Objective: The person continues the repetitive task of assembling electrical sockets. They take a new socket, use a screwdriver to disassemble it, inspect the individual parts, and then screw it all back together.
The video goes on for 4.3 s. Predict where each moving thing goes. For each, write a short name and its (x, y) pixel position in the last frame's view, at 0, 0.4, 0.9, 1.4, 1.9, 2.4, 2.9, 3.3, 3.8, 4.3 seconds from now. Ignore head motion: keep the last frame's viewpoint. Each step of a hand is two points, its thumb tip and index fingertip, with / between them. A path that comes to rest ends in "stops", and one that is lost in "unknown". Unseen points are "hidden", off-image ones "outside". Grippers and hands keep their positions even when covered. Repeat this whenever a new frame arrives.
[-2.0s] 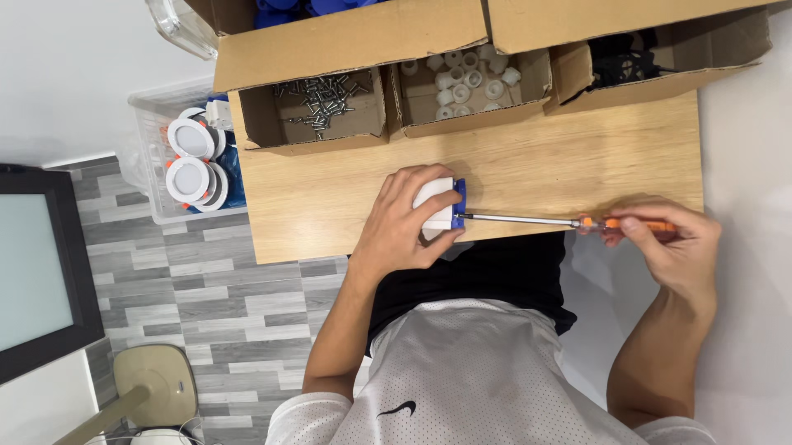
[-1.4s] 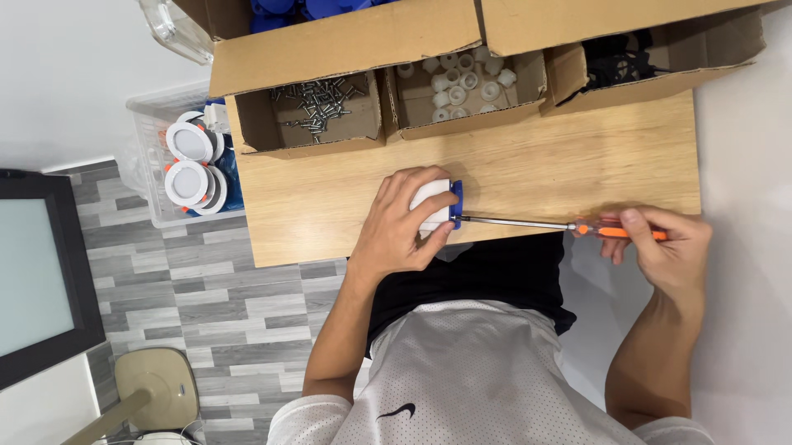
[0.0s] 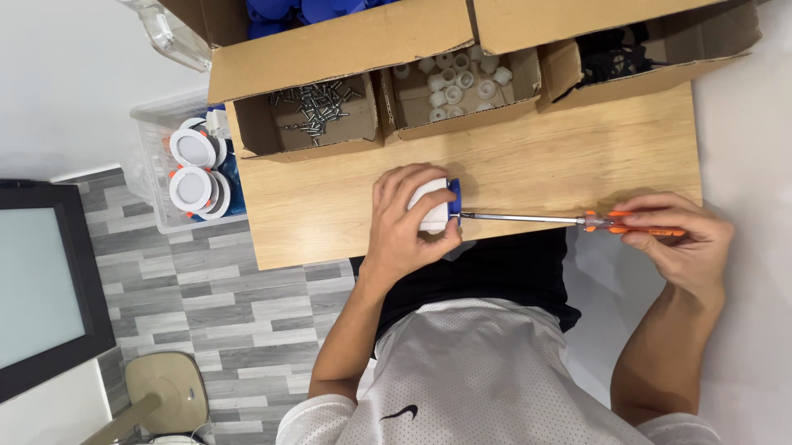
orange-handled screwdriver: (577, 221) (586, 222) (591, 221) (592, 216) (592, 215) (586, 226) (581, 223) (579, 221) (575, 223) (571, 233)
white socket housing: (431, 205) (431, 204) (428, 208) (430, 208) (431, 216) (433, 217) (434, 219) (434, 222) (435, 225) (435, 229)
blue socket with black back: (454, 199) (458, 202) (458, 207) (457, 204) (455, 210) (457, 212) (458, 213) (461, 215) (465, 219) (466, 229)
small metal screw: (454, 215) (458, 216) (319, 138) hidden hidden hidden hidden hidden hidden hidden
left hand: (455, 213)/(452, 199) (458, 215)/(456, 215) (324, 131)/(311, 147) (465, 231)/(443, 177) (467, 235)/(447, 202) (470, 235)/(452, 223) (468, 236)/(459, 219) (466, 234)/(465, 219) (467, 235)/(468, 220) (466, 241)/(470, 228)
right hand: (622, 235)/(629, 220) (638, 242)/(646, 224) (639, 242)/(651, 226) (646, 242)/(659, 221) (670, 224)/(670, 212) (661, 233)/(662, 222) (657, 229)/(656, 217) (650, 223)/(650, 211) (631, 229)/(632, 215) (641, 237)/(622, 215)

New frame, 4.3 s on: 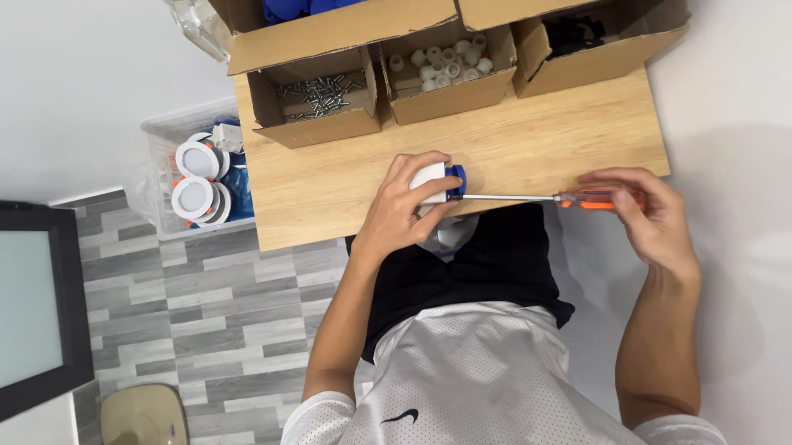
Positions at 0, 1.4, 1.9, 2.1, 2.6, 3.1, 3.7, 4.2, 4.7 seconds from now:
small metal screw: hidden hidden hidden hidden (447, 200) (446, 205) (446, 215) (448, 209) (452, 184)
left hand: (457, 199)/(460, 184) (456, 213)/(461, 196) (456, 211)/(461, 195) (456, 211)/(461, 196) (458, 211)/(462, 194) (457, 205)/(461, 189) (450, 193)/(464, 177) (456, 186)/(465, 176) (453, 183)/(452, 181)
right hand: (615, 191)/(596, 177) (599, 218)/(605, 200) (606, 205)/(608, 196) (601, 215)/(612, 197) (602, 203)/(600, 189) (606, 191)/(591, 193) (605, 186)/(594, 193) (600, 202)/(610, 187) (620, 204)/(631, 197)

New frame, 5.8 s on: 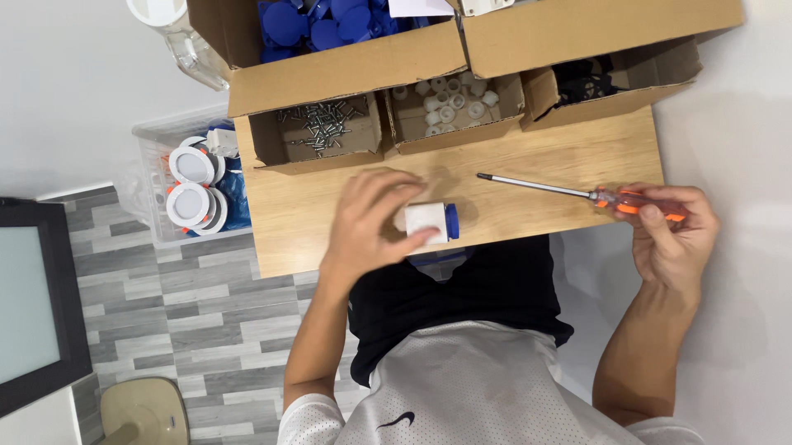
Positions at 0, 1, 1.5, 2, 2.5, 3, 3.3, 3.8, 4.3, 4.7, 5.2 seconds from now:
orange-handled screwdriver: (584, 194) (563, 210) (555, 211) (549, 214) (544, 217) stops
white socket housing: (426, 224) (425, 209) stops
blue socket with black back: (452, 221) (444, 201) stops
left hand: (441, 235)/(426, 191) (451, 222)/(443, 199) (448, 222)/(445, 202) (447, 223)/(450, 201) stops
right hand: (645, 205)/(649, 198) (623, 207)/(623, 201) (608, 205)/(609, 200) (598, 208)/(590, 202) (595, 225)/(585, 198) (586, 233)/(596, 214) (593, 203)/(580, 202) (594, 221)/(583, 203) (589, 227)/(597, 210) (591, 211)/(582, 207) (590, 220)/(579, 204)

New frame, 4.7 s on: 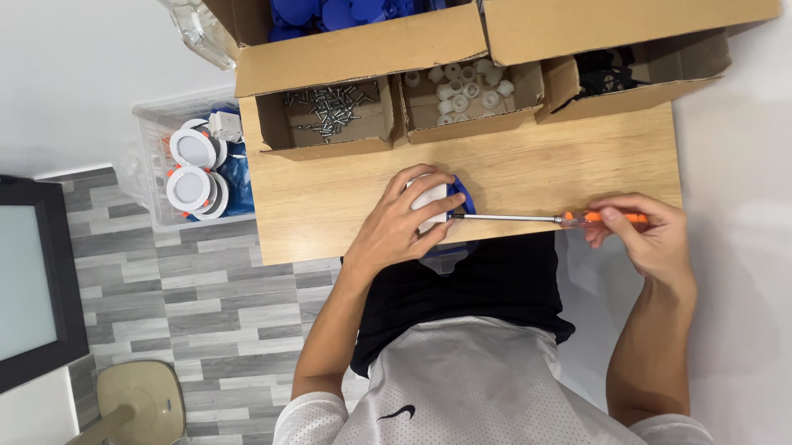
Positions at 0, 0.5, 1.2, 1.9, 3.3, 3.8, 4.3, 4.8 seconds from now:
orange-handled screwdriver: (553, 220) (553, 218) (553, 217) (554, 216) (569, 224) (589, 206) (579, 179) (559, 170)
small metal screw: (449, 216) (450, 218) (449, 217) (447, 217) (448, 217) (446, 200) (357, 130) hidden
left hand: (452, 219)/(463, 200) (451, 217)/(461, 199) (454, 216)/(461, 199) (449, 214)/(461, 202) (459, 215)/(459, 208) (449, 204)/(441, 202) (363, 126)/(351, 135) (462, 228)/(480, 183)
right hand: (603, 210)/(594, 206) (602, 219)/(591, 202) (608, 221)/(595, 203) (596, 229)/(605, 220) (619, 235)/(619, 235) (633, 223)/(638, 220) (618, 197)/(628, 188) (595, 184)/(598, 178)

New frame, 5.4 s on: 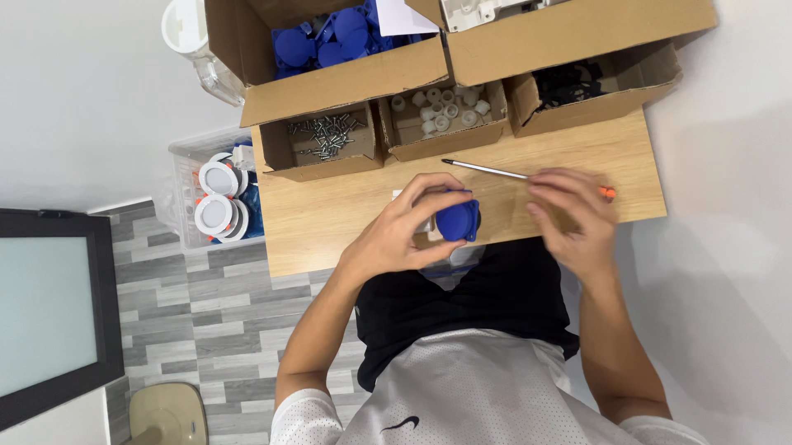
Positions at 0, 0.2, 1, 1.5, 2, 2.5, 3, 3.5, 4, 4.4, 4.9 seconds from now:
orange-handled screwdriver: (530, 179) (528, 183) (528, 183) (528, 183) (525, 179) (562, 155) (518, 82) (443, 67) (428, 39) (380, 67) (449, 45)
blue socket with black back: (457, 220) (457, 227) (299, 184) (158, 224) outside (34, 92) (88, 68) (130, 36) outside outside outside
thin black gasket: hidden (478, 225) (533, 162) hidden hidden hidden hidden hidden hidden hidden hidden
left hand: (465, 247)/(472, 197) (462, 256)/(468, 214) (315, 215)/(281, 168) (135, 265)/(92, 196) outside outside/(39, 40) (38, 43)/(112, 18) outside outside outside outside
right hand: (523, 202)/(526, 190) (483, 205)/(483, 188) (572, 148)/(562, 154) (645, 86)/(644, 71) (503, 183)/(503, 168) (570, 160)/(552, 146) (507, 106)/(503, 82) (451, 43)/(400, 67) (441, 15)/(376, 41) (395, 81)/(352, 47) (457, 38)/(408, 28)

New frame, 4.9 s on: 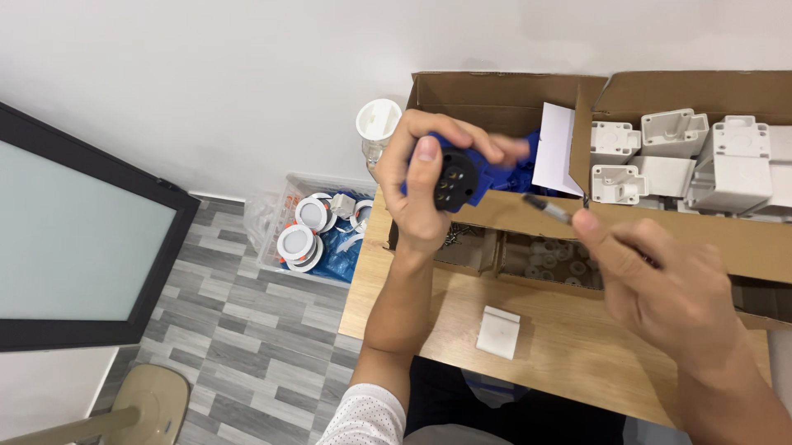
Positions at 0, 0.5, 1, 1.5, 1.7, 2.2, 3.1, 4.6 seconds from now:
orange-handled screwdriver: (613, 241) (569, 247) (575, 243) (559, 235) (589, 229) (564, 257) (525, 265) (717, 186)
blue socket with black back: (453, 176) (476, 197) (478, 194) (474, 185) (460, 171) (454, 196) (466, 199) (555, 137)
left hand: (432, 141)/(466, 143) (448, 159)/(480, 165) (454, 156)/(477, 166) (466, 148)/(479, 159) (437, 136)/(456, 144) (420, 155)/(448, 170) (428, 164)/(465, 174) (550, 179)/(536, 99)
right hand: (617, 234)/(585, 220) (582, 238)/(537, 232) (579, 229)/(537, 226) (553, 233)/(531, 214) (593, 222)/(549, 207) (568, 243)/(527, 241) (528, 273)/(499, 243) (699, 179)/(697, 158)

